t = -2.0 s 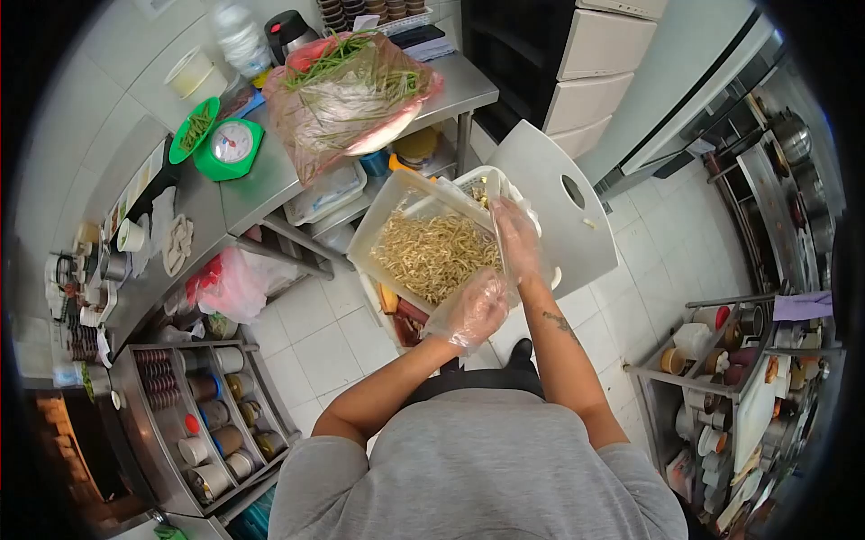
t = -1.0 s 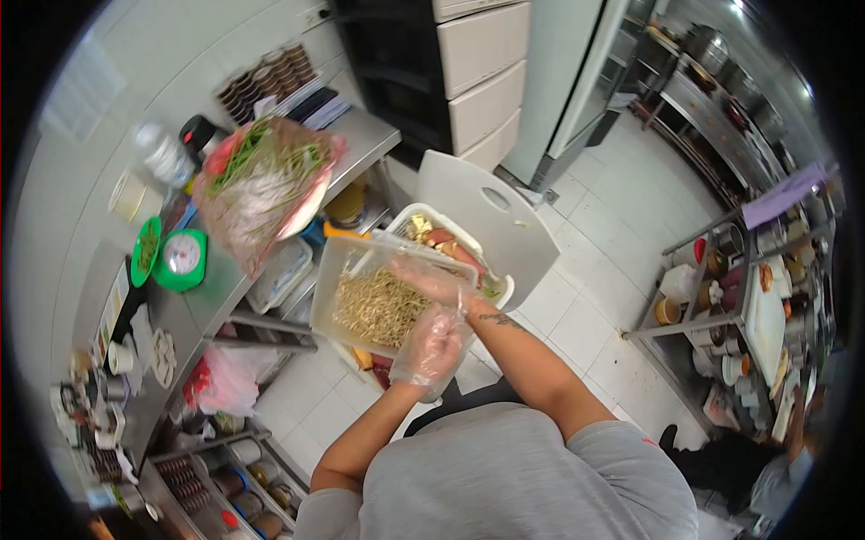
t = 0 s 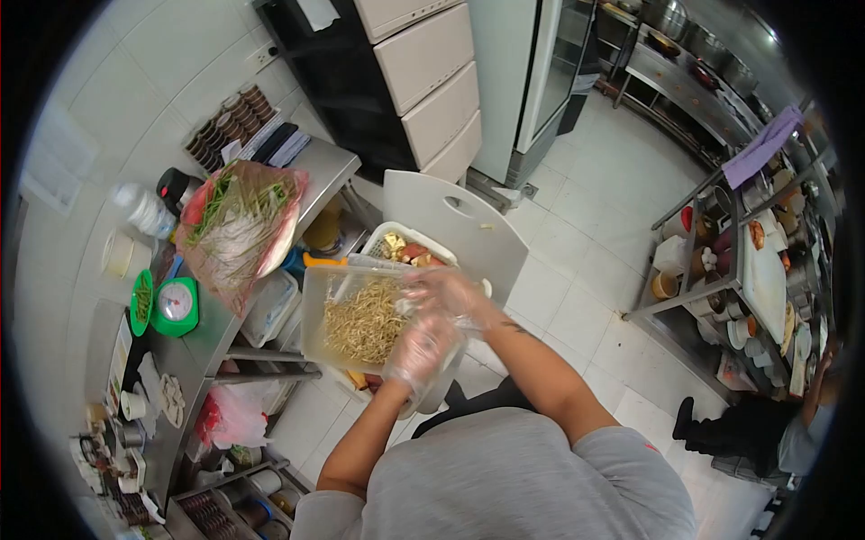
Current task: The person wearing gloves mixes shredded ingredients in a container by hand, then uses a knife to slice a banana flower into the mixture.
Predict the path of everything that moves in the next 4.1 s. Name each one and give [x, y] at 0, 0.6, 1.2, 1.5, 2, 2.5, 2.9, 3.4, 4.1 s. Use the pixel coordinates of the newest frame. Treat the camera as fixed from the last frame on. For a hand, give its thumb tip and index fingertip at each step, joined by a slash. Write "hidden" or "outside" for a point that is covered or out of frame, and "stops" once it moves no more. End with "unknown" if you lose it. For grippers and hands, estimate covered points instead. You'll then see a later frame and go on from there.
left hand: [445, 331]/[447, 324] [490, 226]/[481, 232] [487, 228]/[484, 222] [376, 281]/[375, 279] [371, 309]/[367, 293] [352, 292]/[347, 284] [357, 341]/[353, 321] [343, 323]/[343, 303] [370, 264]/[370, 265]
right hand: [418, 276]/[407, 279] [519, 275]/[512, 282] [481, 294]/[476, 299] [422, 305]/[420, 305] [371, 319]/[373, 298] [365, 287]/[371, 284] [396, 311]/[394, 298] [384, 318]/[392, 312] [389, 327]/[400, 294]

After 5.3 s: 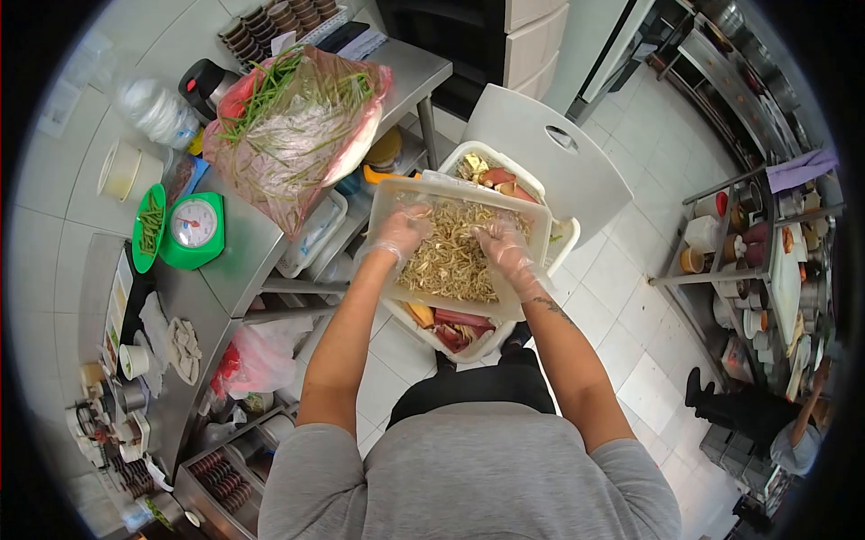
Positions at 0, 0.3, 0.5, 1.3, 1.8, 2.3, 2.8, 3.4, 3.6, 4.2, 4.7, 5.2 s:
pile of shredded banana flower: [451, 252] [459, 256] [461, 258] [451, 243] [453, 245] [446, 243] [450, 253] [447, 245] [443, 236] [442, 240] [446, 242] [455, 255]
left hand: [430, 223]/[427, 210] [459, 238]/[458, 226] [455, 240]/[455, 232] [424, 261]/[422, 259] [408, 232]/[411, 217] [434, 251]/[434, 246] [422, 243]/[423, 236] [418, 274]/[411, 263] [427, 252]/[425, 233] [436, 289]/[420, 270] [425, 236]/[417, 211] [464, 227]/[465, 205]
right hand: [474, 230]/[476, 226] [471, 231]/[473, 224] [473, 232]/[475, 223] [461, 271]/[464, 257] [444, 272]/[445, 259] [445, 247]/[442, 248] [466, 248]/[469, 231] [463, 277]/[477, 236] [451, 257]/[461, 225] [464, 295]/[484, 258] [490, 229]/[489, 210] [462, 230]/[469, 202]

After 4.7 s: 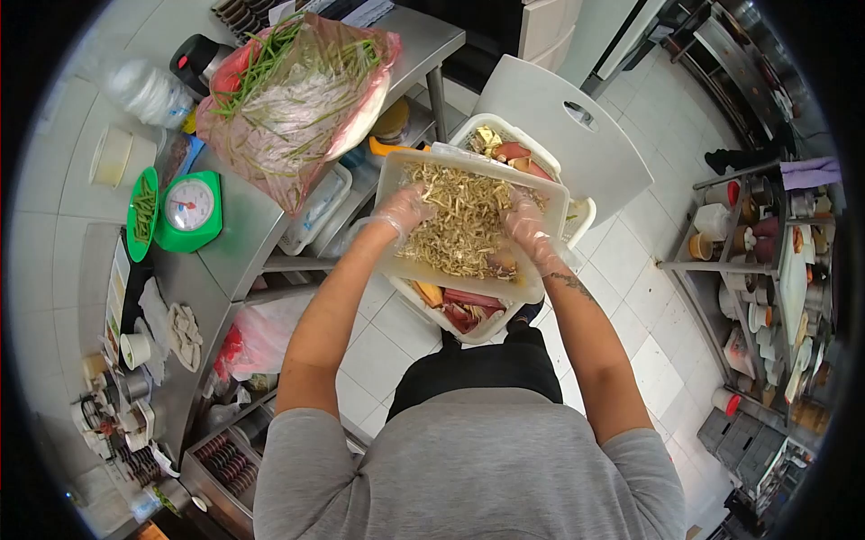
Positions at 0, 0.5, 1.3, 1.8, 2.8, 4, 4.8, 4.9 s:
left hand: [436, 213]/[427, 187] [477, 204]/[478, 181] [474, 244]/[481, 221] [476, 215]/[488, 196] [434, 233]/[451, 204] [430, 194]/[435, 170] [440, 239]/[440, 237] [442, 235]/[443, 232]
right hand: [504, 207]/[503, 187] [475, 207]/[483, 177] [493, 193]/[492, 180] [499, 220]/[498, 206] [476, 255]/[473, 212] [460, 207]/[464, 184] [471, 217]/[475, 201] [466, 220]/[471, 207]

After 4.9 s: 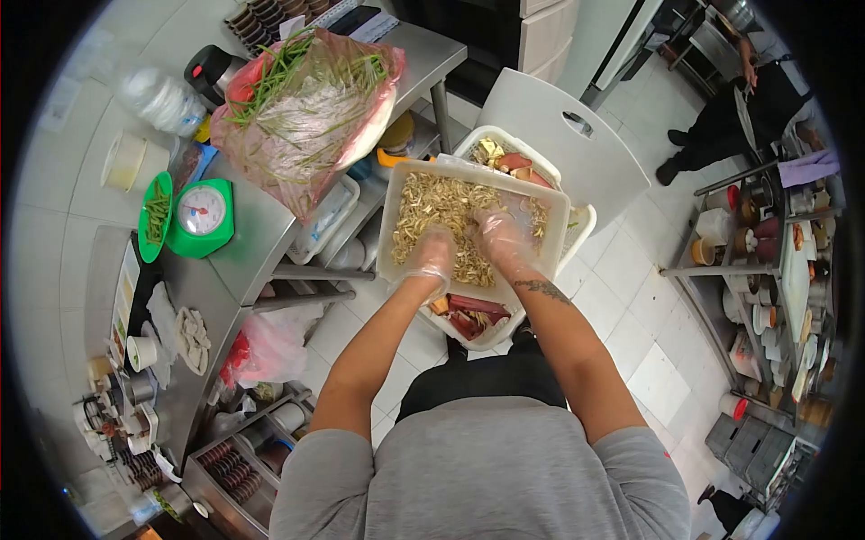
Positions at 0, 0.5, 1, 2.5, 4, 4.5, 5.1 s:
pile of shredded banana flower: [449, 223] [454, 223] [456, 222] [453, 217] [454, 217] [460, 219] [448, 202]
left hand: [447, 243]/[448, 241] [439, 212]/[431, 200] [436, 214]/[437, 213] [444, 227]/[443, 222] [458, 230]/[453, 225] [449, 213]/[449, 202] [484, 222]/[486, 215]
right hand: [470, 227]/[475, 215] [460, 230]/[467, 224] [462, 209]/[464, 214] [461, 221]/[460, 224] [464, 232]/[458, 224] [476, 245]/[477, 245] [473, 295]/[463, 281]

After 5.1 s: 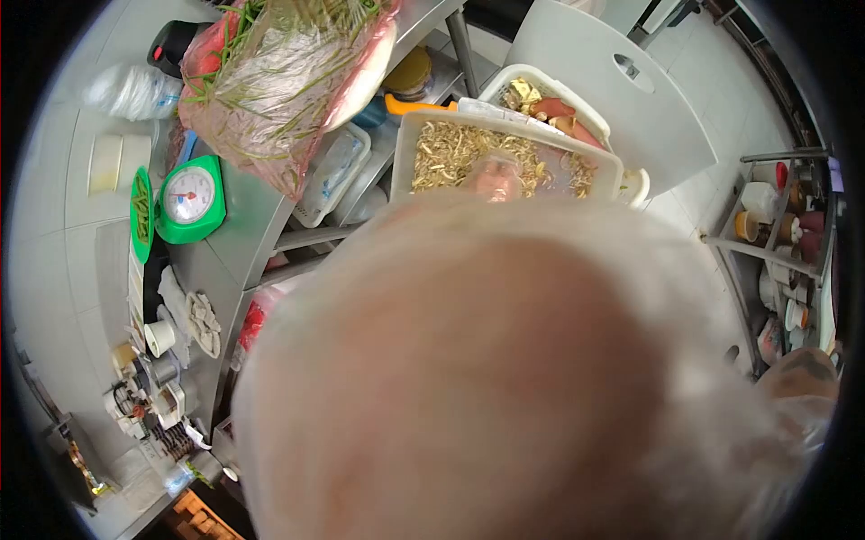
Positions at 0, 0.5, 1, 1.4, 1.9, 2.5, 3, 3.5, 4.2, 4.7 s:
translucent rectangular plastic container: [507, 180] [507, 180] [507, 180] [507, 180] [507, 180] [507, 180] [497, 196] [498, 179] [498, 172] [491, 198]
pile of shredded banana flower: [473, 155] [460, 177] [485, 201] [486, 193] [480, 191] [466, 188] stops
peeled yellow banana flower: [460, 271] [460, 271] [460, 271] [460, 271] [460, 271] [460, 271] hidden hidden [440, 264] [510, 303]
left hand: [517, 183]/[519, 173] [514, 172]/[513, 153] [468, 177]/[456, 142] [450, 185]/[457, 170] [442, 192]/[450, 186] [460, 257]/[453, 253] [460, 257]/[451, 247] [438, 254]/[434, 247] [433, 274]/[425, 266] [474, 318]/[472, 263]
right hand: [491, 326]/[480, 301] [538, 224]/[529, 203] [488, 171]/[482, 134] [516, 189]/[514, 184] [528, 222]/[525, 211] [484, 188]/[485, 174] [513, 253]/[522, 227] [561, 266]/[556, 263] [572, 260]/[553, 243] [531, 270]/[500, 244]

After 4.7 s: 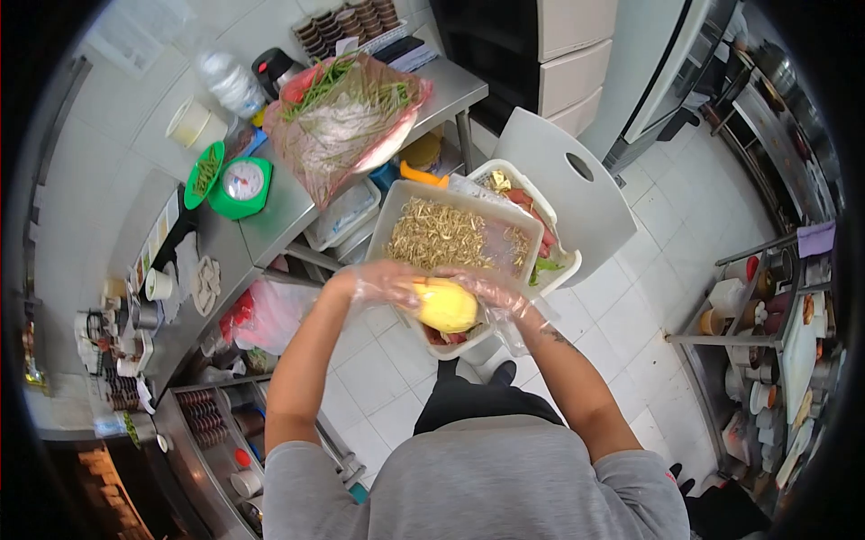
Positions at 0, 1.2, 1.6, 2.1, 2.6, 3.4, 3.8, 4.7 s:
peeled yellow banana flower: [443, 305] [483, 244] [483, 244] [483, 251] [474, 258] [468, 256] [470, 256] [490, 216]
long knife with orange handle: [457, 184] [457, 184] [457, 184] [459, 190] [476, 171] [429, 255] [431, 257] [485, 194]
left hand: [414, 306]/[424, 276] [473, 163]/[473, 141] [466, 190]/[480, 173] [448, 184]/[454, 176] [453, 175]/[461, 165] [391, 279]/[404, 253] [402, 284]/[408, 269] [450, 212]/[457, 206]
right hand: [461, 280]/[447, 268] [413, 238]/[415, 236] [407, 250]/[406, 258] [465, 270]/[505, 253] [459, 265]/[488, 246] [454, 275]/[474, 240] [461, 278]/[478, 239] [479, 228]/[506, 202]

